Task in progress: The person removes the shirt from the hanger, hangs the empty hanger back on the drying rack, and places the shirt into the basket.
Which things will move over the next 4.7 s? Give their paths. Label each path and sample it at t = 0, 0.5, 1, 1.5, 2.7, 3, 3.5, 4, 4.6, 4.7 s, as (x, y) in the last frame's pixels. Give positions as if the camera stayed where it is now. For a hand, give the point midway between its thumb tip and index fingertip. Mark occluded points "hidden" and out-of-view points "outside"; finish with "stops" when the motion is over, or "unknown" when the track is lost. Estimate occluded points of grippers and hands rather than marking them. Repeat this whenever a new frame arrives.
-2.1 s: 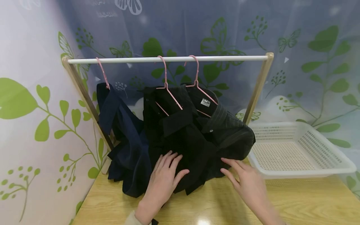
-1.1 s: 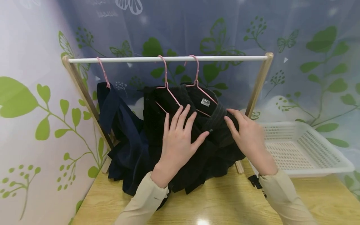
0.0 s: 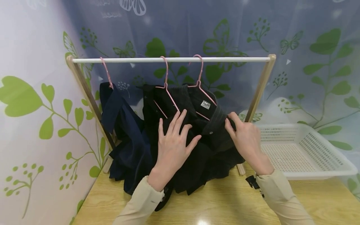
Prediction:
dark gray pinstriped shirt: (218, 134) (221, 132) (228, 137) (230, 147) (242, 164) (245, 165) (248, 167) (239, 170) (232, 173) (232, 174)
pink wire hanger: (200, 99) (217, 94) (237, 107) (242, 127) (252, 150) (254, 150) (258, 151) (253, 157) (244, 159) (243, 160)
left hand: (195, 131) (189, 129) (184, 127) (183, 128) (201, 130) (224, 134) (218, 136) (196, 145) (191, 154) (191, 157)
right hand: (226, 118) (242, 117) (263, 132) (269, 148) (283, 171) (286, 171) (289, 172) (288, 173) (283, 168) (282, 169)

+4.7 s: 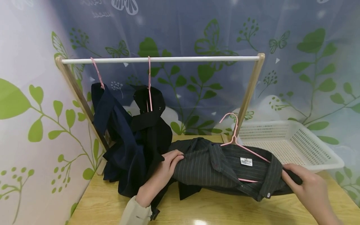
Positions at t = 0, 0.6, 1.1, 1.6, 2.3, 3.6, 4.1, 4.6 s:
pink wire hanger: (235, 157) (231, 164) (230, 163) (227, 158) (223, 159) (223, 153) (226, 153) (225, 150)
left hand: (184, 156) (187, 169) (188, 169) (189, 159) (204, 151) (201, 149) (200, 151) (201, 147)
right hand: (273, 165) (271, 172) (269, 170) (265, 165) (259, 167) (275, 157) (283, 151) (279, 150)

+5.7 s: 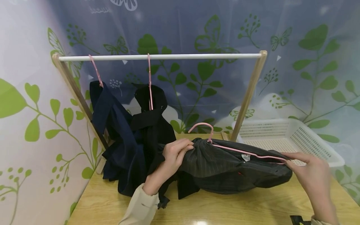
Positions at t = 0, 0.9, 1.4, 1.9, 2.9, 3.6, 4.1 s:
dark gray pinstriped shirt: (226, 166) (225, 166) (224, 164) (219, 163) (222, 173) stops
pink wire hanger: (217, 152) (213, 149) (210, 144) (210, 139) (217, 147) (223, 151) (238, 150)
left hand: (193, 146) (192, 143) (191, 141) (190, 136) (197, 142) (202, 142) (201, 141)
right hand: (278, 154) (277, 157) (270, 159) (260, 161) (255, 153) (246, 150) (262, 148)

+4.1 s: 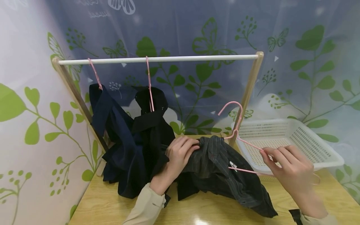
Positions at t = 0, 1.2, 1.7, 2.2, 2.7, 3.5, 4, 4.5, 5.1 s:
dark gray pinstriped shirt: (220, 175) (218, 171) (217, 169) (218, 179) (218, 178) (218, 178) (218, 178) (221, 180) (219, 183)
pink wire hanger: (236, 150) (292, 147) (278, 132) (265, 117) (252, 104) (225, 99) (222, 98) stops
left hand: (199, 142) (185, 137) (182, 137) (183, 138) (185, 139) (185, 139) (187, 139) (195, 141) (208, 160)
right hand: (260, 149) (322, 158) unknown

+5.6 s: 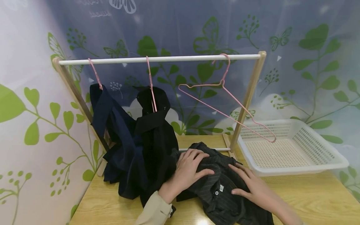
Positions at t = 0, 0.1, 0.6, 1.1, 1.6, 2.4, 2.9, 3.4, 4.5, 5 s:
dark gray pinstriped shirt: (220, 186) (220, 187) (220, 185) (219, 186) (216, 188) (220, 192) (219, 195) (226, 193) (277, 168) (283, 149)
left hand: (209, 161) (208, 160) (206, 165) (212, 185) (206, 171) (213, 187) (210, 186) (217, 178) (264, 154) (269, 150)
right hand: (227, 175) (230, 182) (230, 188) (223, 185) (222, 187) (221, 186) (223, 186) (230, 181) (285, 155) (294, 140)

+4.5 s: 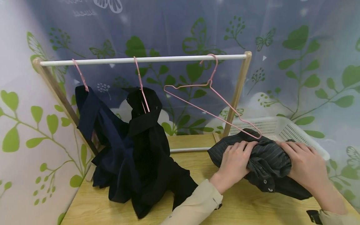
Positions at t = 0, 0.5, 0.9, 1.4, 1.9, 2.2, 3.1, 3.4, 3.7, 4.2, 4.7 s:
dark gray pinstriped shirt: (264, 164) (270, 145) (258, 148) (258, 150) (258, 149) (262, 150) stops
left hand: (253, 151) (257, 147) (249, 155) (244, 150) (241, 149) (255, 163) (240, 155) (224, 155) (214, 147) (155, 123) (121, 124)
right hand: (272, 151) (280, 136) (262, 140) (268, 144) (263, 154) (263, 156) (252, 158) (232, 159) (219, 150) (186, 134) (159, 129)

